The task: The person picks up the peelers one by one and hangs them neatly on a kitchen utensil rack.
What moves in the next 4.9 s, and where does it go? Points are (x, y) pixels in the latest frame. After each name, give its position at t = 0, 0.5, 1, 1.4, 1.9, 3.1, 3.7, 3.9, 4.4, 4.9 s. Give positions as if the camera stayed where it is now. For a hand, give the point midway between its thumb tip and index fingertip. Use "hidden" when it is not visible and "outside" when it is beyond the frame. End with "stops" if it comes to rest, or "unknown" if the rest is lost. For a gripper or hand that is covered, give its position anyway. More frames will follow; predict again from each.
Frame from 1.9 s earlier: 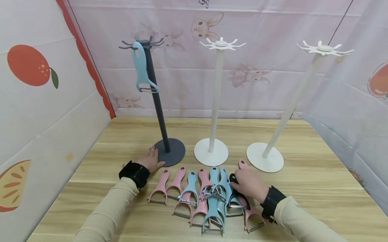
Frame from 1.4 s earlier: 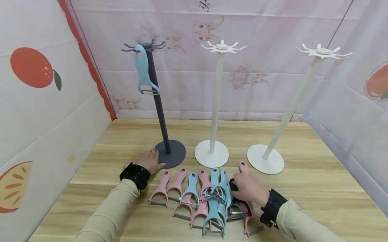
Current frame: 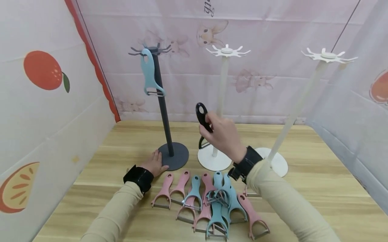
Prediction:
black peeler: (205, 124) (176, 86) (164, 70) (160, 75) stops
pink peeler: (252, 215) (252, 215) (252, 215) (252, 215) (252, 215) (255, 218) (259, 220) (259, 220) (237, 180) (210, 145)
right hand: (202, 126) (174, 88) (162, 73) (163, 82) (180, 123) (235, 199) (243, 203) (241, 201) (230, 174) (202, 139)

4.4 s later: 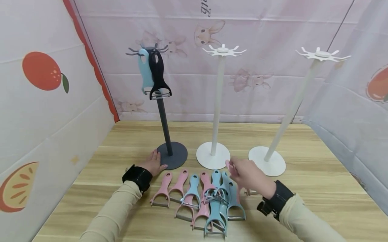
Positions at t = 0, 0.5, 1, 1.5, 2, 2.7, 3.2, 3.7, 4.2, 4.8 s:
pink peeler: (235, 178) (207, 144) (189, 107) (174, 70) (166, 70) stops
pink peeler: (250, 190) (250, 190) (250, 190) (250, 190) hidden hidden hidden (249, 181) (250, 178) (244, 174)
right hand: (227, 172) (200, 138) (183, 100) (169, 63) (163, 67) (181, 112) (206, 141) (240, 174) (246, 177) (238, 176)

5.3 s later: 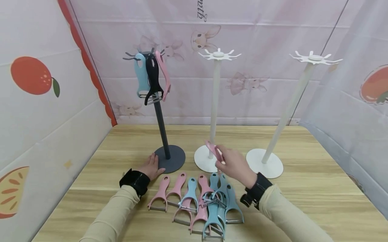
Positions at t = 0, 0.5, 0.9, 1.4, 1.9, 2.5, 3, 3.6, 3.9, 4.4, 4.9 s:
pink peeler: (218, 156) (192, 106) (180, 78) (168, 68) (168, 72) stops
light blue peeler: (223, 188) (223, 188) (223, 188) (223, 188) (223, 188) (223, 188) (223, 188) (222, 189) (229, 187) (226, 167) (192, 113)
light blue peeler: (232, 204) (232, 204) (232, 204) (232, 204) (232, 204) (232, 204) (232, 204) (241, 205) (246, 203) stops
right hand: (213, 155) (189, 106) (178, 79) (166, 67) (171, 87) (190, 142) (217, 185) (219, 191) (222, 185) (217, 165) (189, 109)

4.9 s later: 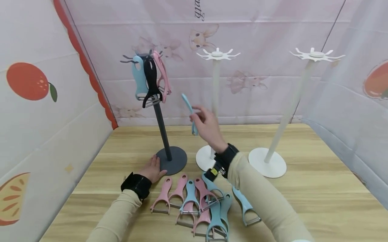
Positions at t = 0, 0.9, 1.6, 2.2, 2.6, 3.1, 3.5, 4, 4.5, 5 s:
light blue peeler: (192, 114) (162, 56) (157, 71) stops
right hand: (189, 110) (163, 60) (167, 81) (183, 129) (207, 156) (211, 156) (209, 157) unknown

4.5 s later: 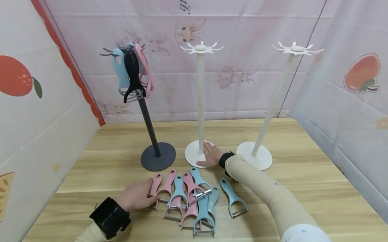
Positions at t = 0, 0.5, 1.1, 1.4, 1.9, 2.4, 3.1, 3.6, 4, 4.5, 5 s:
pink peeler: (153, 191) (156, 189) (156, 180) (163, 159) (174, 117) (189, 78) (201, 72) stops
left hand: (154, 192) (155, 193) (154, 185) (160, 164) (172, 121) (187, 87) (197, 83) (185, 120) (177, 152) (169, 179) (168, 184)

